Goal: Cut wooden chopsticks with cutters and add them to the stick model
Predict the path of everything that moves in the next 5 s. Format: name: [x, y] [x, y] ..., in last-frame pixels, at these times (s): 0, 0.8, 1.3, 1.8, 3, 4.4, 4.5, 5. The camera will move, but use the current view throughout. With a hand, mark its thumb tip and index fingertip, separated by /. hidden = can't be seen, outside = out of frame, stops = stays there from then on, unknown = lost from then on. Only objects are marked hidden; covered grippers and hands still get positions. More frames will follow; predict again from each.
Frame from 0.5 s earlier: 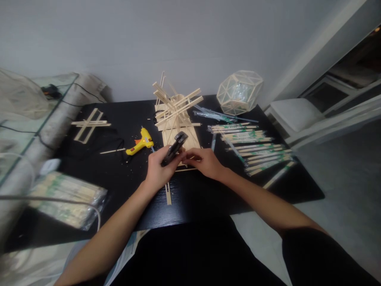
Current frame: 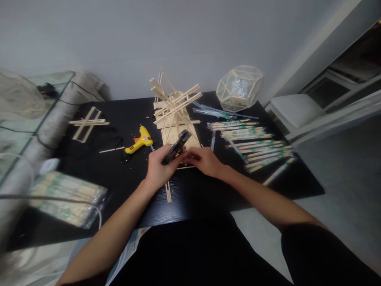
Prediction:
black cutters: [176, 147] [173, 148] [154, 150] [173, 156] [174, 156] [178, 148] stops
wooden chopstick: hidden hidden [180, 149] [178, 147] [177, 146] [193, 153] [191, 152] [186, 150]
left hand: [185, 155]/[182, 153] [186, 156]/[181, 155] [155, 159]/[155, 151] [161, 166]/[160, 149] [151, 167]/[156, 164] [174, 156]/[171, 157] [174, 156]/[169, 158] [178, 159]/[168, 162]
right hand: [182, 160]/[183, 160] [182, 161]/[183, 163] [181, 162]/[182, 164] [181, 162]/[184, 162] [180, 161]/[182, 162] [186, 144]/[186, 153] [185, 147]/[185, 153] [186, 150]/[185, 157]

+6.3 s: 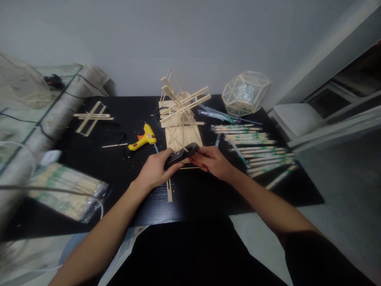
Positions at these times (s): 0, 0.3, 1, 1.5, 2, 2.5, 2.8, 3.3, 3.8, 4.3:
black cutters: [182, 155] [182, 158] [181, 162] [182, 164] [179, 152] [174, 149] [178, 153] [178, 151] [167, 142] [168, 142]
wooden chopstick: [188, 152] [187, 154] [199, 170] [200, 173] [200, 163] [190, 174] [187, 180] [182, 178] [163, 182] [172, 177]
short chopstick piece: hidden hidden hidden hidden [200, 136] hidden hidden hidden [210, 141] [208, 153]
left hand: [180, 163]/[173, 162] [181, 166]/[175, 164] [185, 168]/[174, 168] [186, 170]/[174, 170] [175, 159]/[166, 163] [181, 159]/[177, 164] [188, 167]/[184, 167] [186, 164]/[182, 165] [174, 155]/[172, 160] [176, 154]/[176, 160]
right hand: [190, 154]/[190, 163] [192, 158]/[194, 167] [197, 153]/[190, 152] [191, 157]/[190, 158] [196, 145]/[195, 146] [187, 155]/[188, 156] [181, 160]/[184, 162] [185, 154]/[189, 156] [211, 145]/[208, 140] [210, 151]/[211, 149]

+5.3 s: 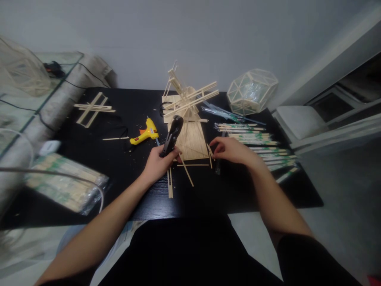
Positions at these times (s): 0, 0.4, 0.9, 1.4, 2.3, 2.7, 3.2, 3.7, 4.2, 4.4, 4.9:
wooden chopstick: [186, 170] [185, 171] [185, 172] [185, 172] [185, 173] [185, 173] [185, 172] [190, 168] [192, 163] stops
right hand: [214, 156]/[210, 148] [213, 168]/[206, 143] [212, 167]/[206, 144] [211, 163]/[205, 144] [211, 162]/[206, 148] [211, 162]/[206, 148] [213, 163]/[206, 148] [202, 159]/[202, 147] [185, 159]/[186, 162] stops

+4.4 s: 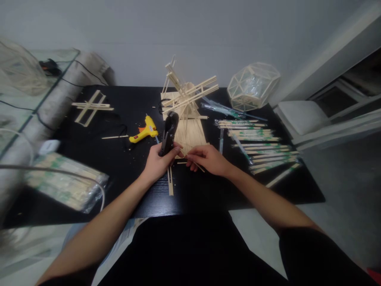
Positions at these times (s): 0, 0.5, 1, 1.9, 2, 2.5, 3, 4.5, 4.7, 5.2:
black cutters: [168, 133] [168, 133] [161, 130] [167, 133] [169, 134] stops
wooden chopstick: [192, 161] [192, 160] [192, 160] [192, 160] [191, 160] [190, 162] [189, 168] stops
right hand: [185, 157]/[186, 160] [185, 156]/[185, 161] [188, 163]/[188, 164] [187, 157]/[183, 159] [186, 157]/[183, 158] [183, 159]/[181, 159] [182, 162]/[179, 162] [180, 167]/[179, 168] stops

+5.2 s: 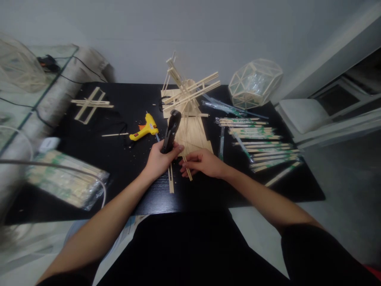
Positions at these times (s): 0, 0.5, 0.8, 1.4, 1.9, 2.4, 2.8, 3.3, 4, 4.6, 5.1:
black cutters: [171, 131] [173, 132] [173, 132] [170, 132] [170, 132] [170, 131] [165, 127] [159, 125] [165, 127] [181, 138] [179, 136]
wooden chopstick: [187, 164] [187, 166] [187, 165] [187, 165] [187, 165] [187, 165] [185, 161] [184, 155] [190, 144] [197, 155] [197, 155]
wooden chopstick: [186, 165] [186, 167] [186, 165] [186, 165] [186, 166] [186, 165] [184, 162] [183, 156] [190, 145] [197, 157] [197, 157]
left hand: [184, 148]/[177, 151] [185, 149]/[179, 153] [186, 151]/[179, 150] [183, 148]/[179, 143] [183, 148]/[179, 144] [183, 148]/[180, 143] [180, 145]/[176, 140] [177, 141]/[172, 136] [181, 144]/[176, 140] [185, 153]/[184, 149] [181, 154]/[182, 149]
right hand: [181, 165]/[180, 166] [182, 166]/[183, 168] [182, 165]/[182, 167] [182, 163]/[182, 166] [182, 164]/[183, 167] [181, 164]/[182, 166] [181, 165]/[180, 167] [183, 163]/[184, 165] [199, 138]/[200, 140] [204, 136]/[205, 138] [202, 146]/[198, 145]

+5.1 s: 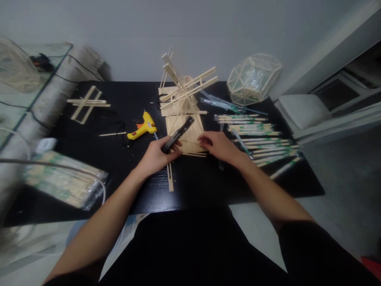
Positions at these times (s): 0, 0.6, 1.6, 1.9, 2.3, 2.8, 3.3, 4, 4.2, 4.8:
black cutters: [177, 134] [175, 131] [162, 124] [161, 123] [85, 44] [148, 64] [115, 106] [146, 114] [134, 118] [156, 126]
wooden chopstick: [194, 153] [189, 149] [185, 153] [183, 152] [188, 130] [203, 142] [167, 146] [185, 152] [177, 155] [180, 162]
wooden chopstick: [193, 156] [188, 151] [184, 155] [181, 154] hidden hidden [159, 154] [183, 156] [175, 158] [177, 164]
left hand: [180, 152]/[181, 147] [181, 149]/[175, 132] [180, 141]/[175, 137] [180, 137]/[176, 140] [177, 101]/[167, 106] [201, 113]/[190, 116] [161, 123]/[158, 126] [174, 130]/[171, 131] [167, 133]/[165, 133] [175, 143]/[171, 144]
right hand: [201, 144]/[197, 143] [196, 150]/[191, 151] [188, 157]/[188, 159] [184, 158]/[185, 158] [158, 174]/[141, 181] [107, 262]/[104, 241] [168, 207]/[167, 205] [176, 177]/[176, 178] [203, 148]/[201, 150] [246, 112]/[245, 113]

